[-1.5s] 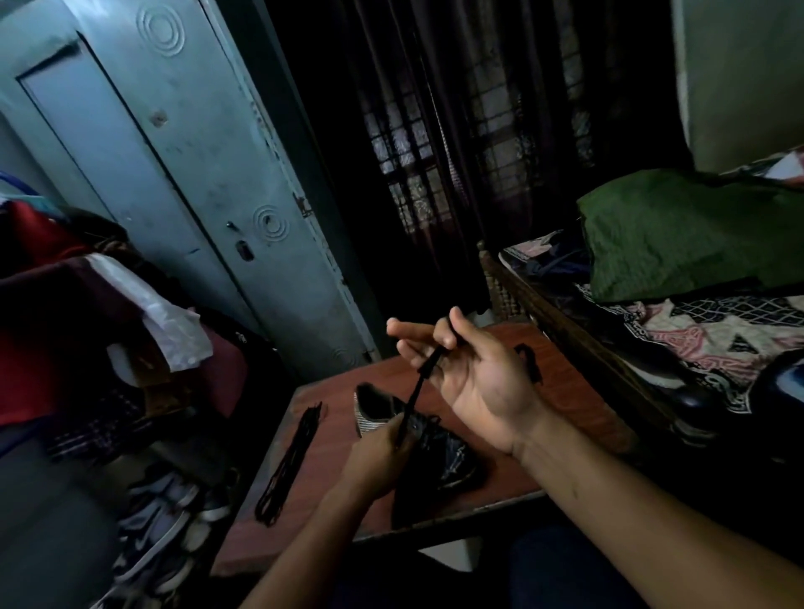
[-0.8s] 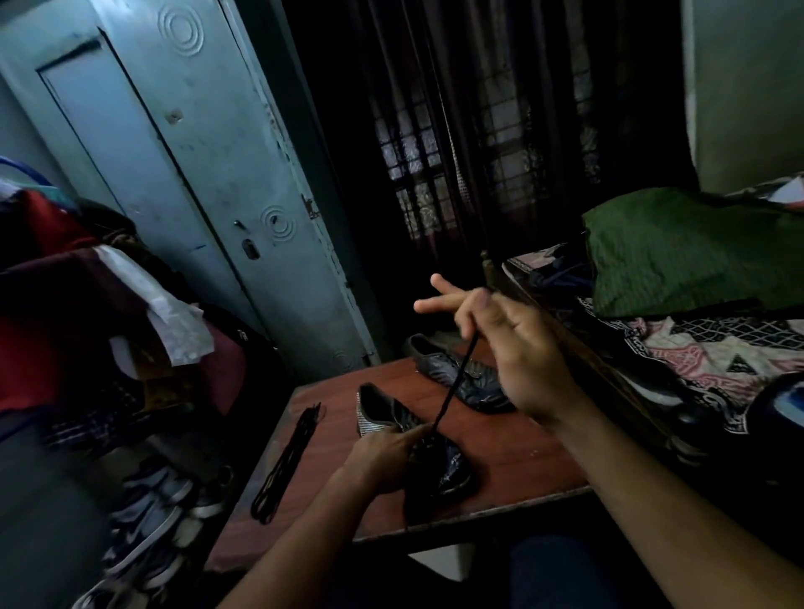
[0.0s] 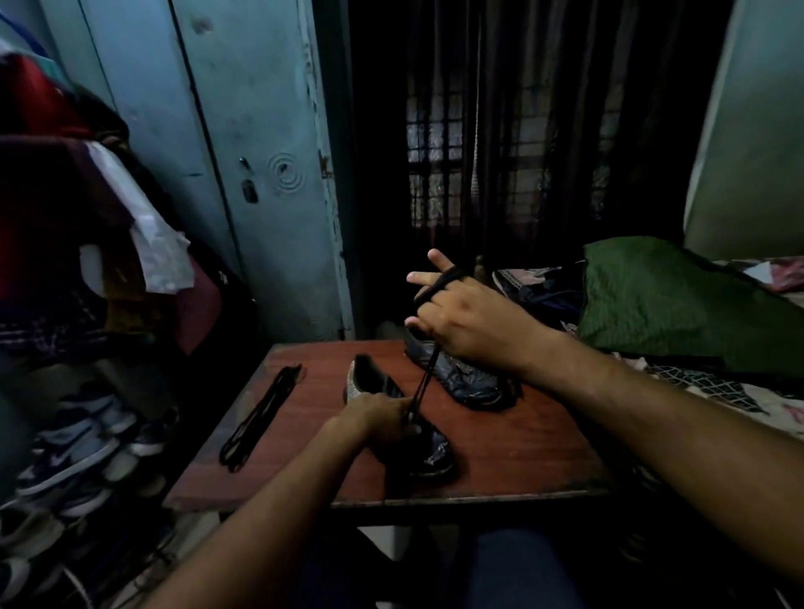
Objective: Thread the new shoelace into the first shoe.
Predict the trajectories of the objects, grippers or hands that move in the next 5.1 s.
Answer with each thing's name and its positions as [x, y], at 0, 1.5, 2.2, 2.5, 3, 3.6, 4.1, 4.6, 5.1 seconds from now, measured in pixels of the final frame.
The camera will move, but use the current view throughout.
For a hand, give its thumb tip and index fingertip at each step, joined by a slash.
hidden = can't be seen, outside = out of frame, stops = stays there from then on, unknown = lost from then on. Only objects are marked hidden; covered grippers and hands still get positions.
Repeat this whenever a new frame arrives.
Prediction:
black sports shoe with white patterned heel: [402, 418] [381, 413] [384, 420] [386, 418] [371, 388] [370, 368] stops
black shoelace: [430, 364] [404, 376] [363, 367] [368, 361] [368, 335] [398, 359] [401, 375] [410, 382] [403, 377]
left hand: [415, 427]/[409, 405] [399, 433]/[393, 401] [392, 437]/[396, 407] [393, 432]/[395, 405] [378, 406]/[381, 382] [374, 380]/[377, 354] [357, 358]/[361, 361] [363, 367]/[363, 367] [356, 350]/[357, 363]
right hand: [412, 313]/[435, 319] [406, 325]/[426, 325] [357, 319]/[367, 332] [367, 312]/[380, 329] [374, 297]/[387, 315] [397, 336]/[418, 356] [396, 349]/[417, 373] [420, 335]/[405, 373] [397, 350]/[407, 355]

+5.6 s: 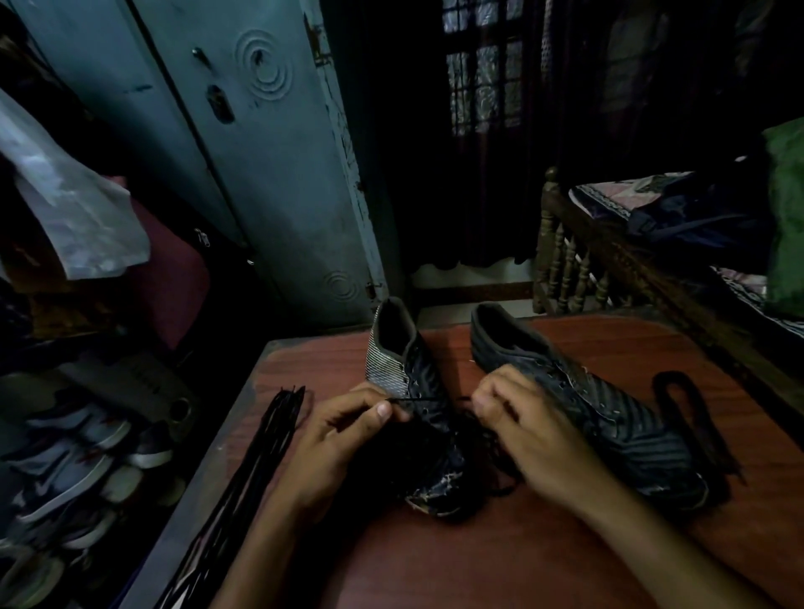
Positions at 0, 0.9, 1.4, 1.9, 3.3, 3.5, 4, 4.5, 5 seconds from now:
black sports shoe with white patterned heel: [418, 409] [418, 409] [418, 409] [418, 409] [418, 409] [415, 409] [423, 386] [427, 386] [429, 384]
black shoelace: [475, 429] [482, 410] [488, 408] [506, 391] [483, 438] [477, 453] [463, 482] [470, 490] [474, 497]
left hand: [388, 400]/[407, 416] [377, 396]/[379, 401] [329, 404]/[328, 402] [351, 371]/[356, 403] [403, 418]/[411, 433] [399, 422]/[405, 401] [414, 395]/[414, 371] [426, 396]/[421, 375] [429, 399]/[429, 366]
right hand: [471, 393]/[480, 418] [504, 380]/[481, 364] [544, 371]/[518, 374] [658, 297]/[608, 298] [515, 369]/[478, 375] [474, 380]/[447, 385] [438, 382]/[438, 377] [449, 385]/[444, 381] [445, 390]/[450, 390]

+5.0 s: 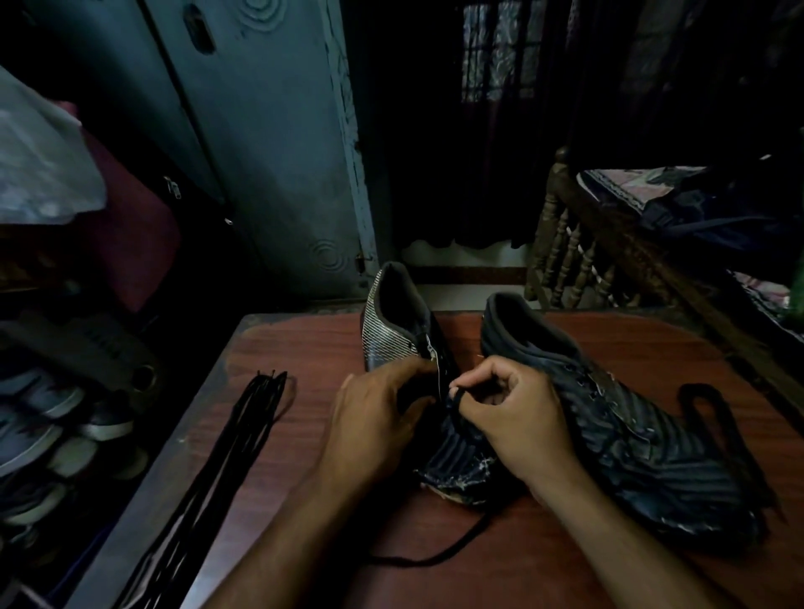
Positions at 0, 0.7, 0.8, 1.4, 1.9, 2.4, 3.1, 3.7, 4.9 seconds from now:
black shoelace: [480, 521] [469, 522] [466, 525] [390, 419] [425, 397] [413, 391] [427, 389] [418, 392] [409, 394]
left hand: [431, 400]/[435, 363] [433, 391]/[437, 374] [424, 390]/[438, 377] [308, 351]/[310, 351] [405, 399]/[401, 396] [359, 352]/[355, 363] [399, 398]/[402, 397] [354, 359]/[358, 358] [393, 365]/[392, 355]
right hand: [451, 392]/[458, 393] [450, 385]/[450, 380] [449, 386]/[449, 382] [445, 395]/[442, 392] [470, 367]/[455, 372] [450, 388]/[448, 387] [463, 382]/[465, 385] [456, 401]/[457, 395] [438, 402]/[432, 392]

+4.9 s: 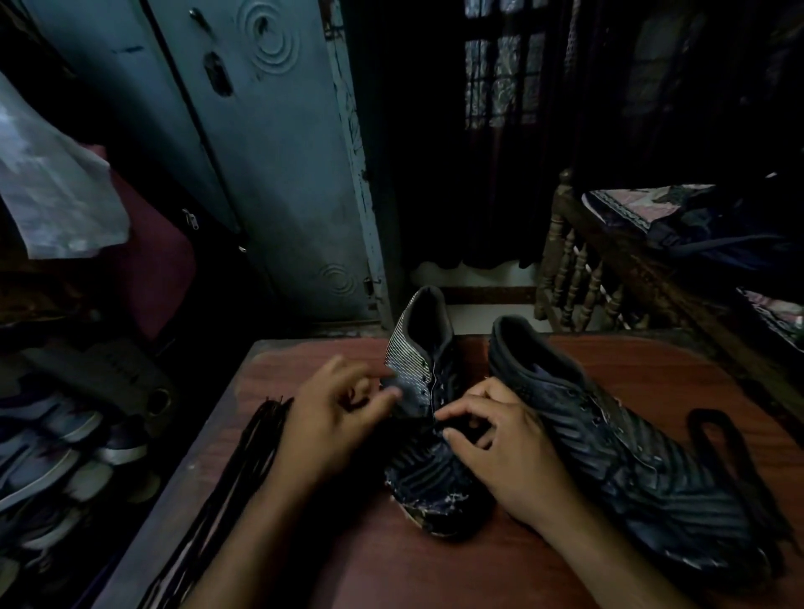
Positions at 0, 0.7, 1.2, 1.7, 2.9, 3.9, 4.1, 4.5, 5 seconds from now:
black sports shoe with white patterned heel: [430, 414] [430, 413] [436, 418] [435, 419] [451, 418] [449, 420] [453, 421] [452, 421] [440, 421]
black shoelace: [412, 421] [423, 427] [431, 428] [439, 434] [446, 425] [455, 433] [459, 433] [456, 431] [441, 420]
left hand: [396, 392]/[395, 382] [412, 410]/[423, 394] [440, 429]/[435, 401] [440, 432]/[438, 415] [459, 430]/[446, 404] [462, 429]/[455, 403] [466, 421]/[456, 410] [457, 423]/[448, 413] [417, 391]/[409, 409]
right hand: [441, 429]/[435, 419] [436, 432]/[434, 429] [442, 432]/[439, 430] [445, 441]/[445, 436] [458, 432]/[450, 429] [468, 432]/[460, 433] [474, 429]/[467, 429] [472, 429]/[471, 427] [453, 439]/[457, 427]

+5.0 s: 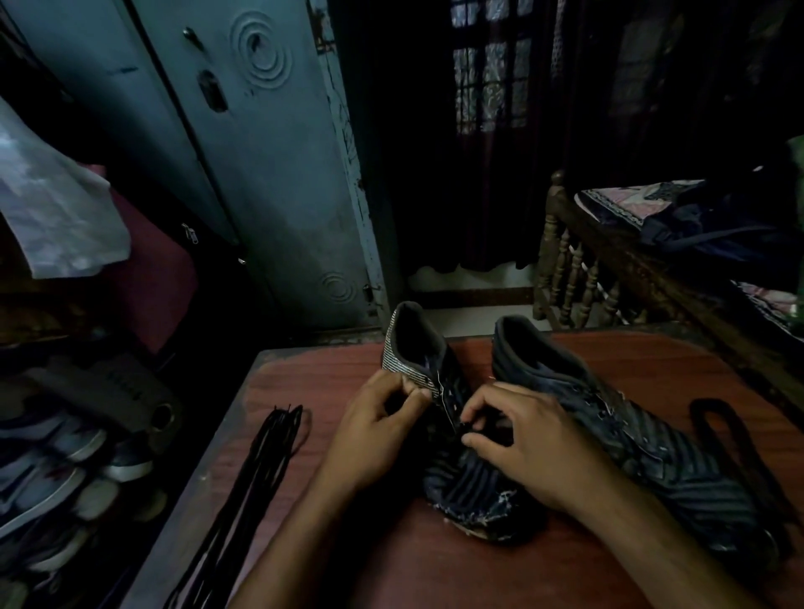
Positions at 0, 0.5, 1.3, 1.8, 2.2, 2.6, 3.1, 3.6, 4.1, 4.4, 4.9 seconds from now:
black sports shoe with white patterned heel: [447, 422] [441, 430] [429, 448] [420, 435] [433, 463] [431, 443] [438, 462] [415, 438] [417, 446] stops
black shoelace: [448, 421] [442, 423] [441, 455] [442, 457] [372, 417] [399, 444] [437, 489] [380, 521] [368, 540] [370, 495] [404, 474]
left hand: [423, 393]/[416, 412] [416, 383]/[417, 380] [380, 361]/[389, 357] [398, 385]/[403, 342] [422, 482]/[430, 444] [419, 482]/[411, 458] [402, 454]/[416, 442] [354, 559]/[405, 522] [367, 544]/[370, 589] [369, 533]/[376, 585] [414, 446]/[401, 499]
right hand: [461, 439]/[465, 427] [457, 447]/[463, 436] [448, 460]/[454, 452] [439, 457]/[447, 453] [441, 469]/[440, 450] [446, 509]/[427, 470] [451, 462]/[435, 449] [410, 483]/[406, 476] [411, 492]/[421, 486] [430, 435]/[438, 459] [484, 390]/[484, 445]

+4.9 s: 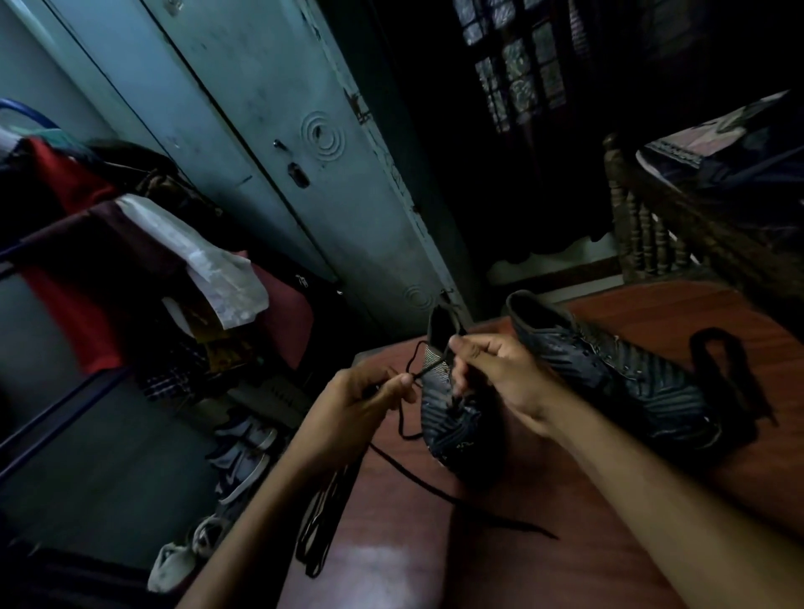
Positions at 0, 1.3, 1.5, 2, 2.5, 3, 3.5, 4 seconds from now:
black sports shoe with white patterned heel: [455, 399] [455, 399] [455, 399] [451, 390] stops
black shoelace: [408, 389] [478, 361] [478, 376] [440, 404] [444, 380] [434, 400] [418, 405] [419, 404]
left hand: [409, 373]/[411, 404] [408, 388]/[413, 403] [412, 393]/[424, 388] [409, 403]/[423, 402] [419, 392]/[436, 379] [426, 398]/[429, 390] stops
right hand: [451, 339]/[458, 372] [515, 324]/[522, 335] [509, 327]/[512, 334] [452, 419]/[458, 411] [456, 376]/[463, 388] [458, 392]/[453, 392] [454, 397]/[452, 395] [447, 392]/[450, 393]

